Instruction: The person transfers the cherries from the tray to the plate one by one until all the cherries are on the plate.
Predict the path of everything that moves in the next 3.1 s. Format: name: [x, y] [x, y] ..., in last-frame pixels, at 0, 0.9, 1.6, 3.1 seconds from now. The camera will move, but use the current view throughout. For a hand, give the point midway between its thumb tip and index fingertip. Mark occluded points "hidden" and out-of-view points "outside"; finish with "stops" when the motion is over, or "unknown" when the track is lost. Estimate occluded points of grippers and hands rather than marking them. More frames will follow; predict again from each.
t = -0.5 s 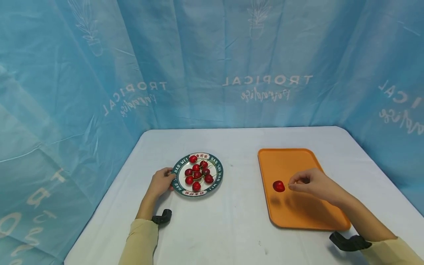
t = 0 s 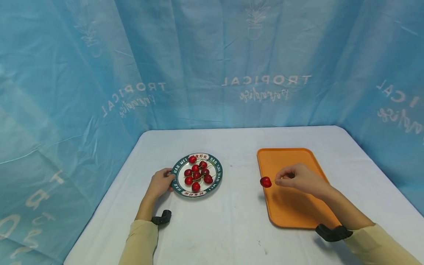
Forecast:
red cherry with stem: [266, 182] [244, 175] [231, 171] [203, 165]
right hand: [278, 183] [254, 175] [240, 171] [210, 165]

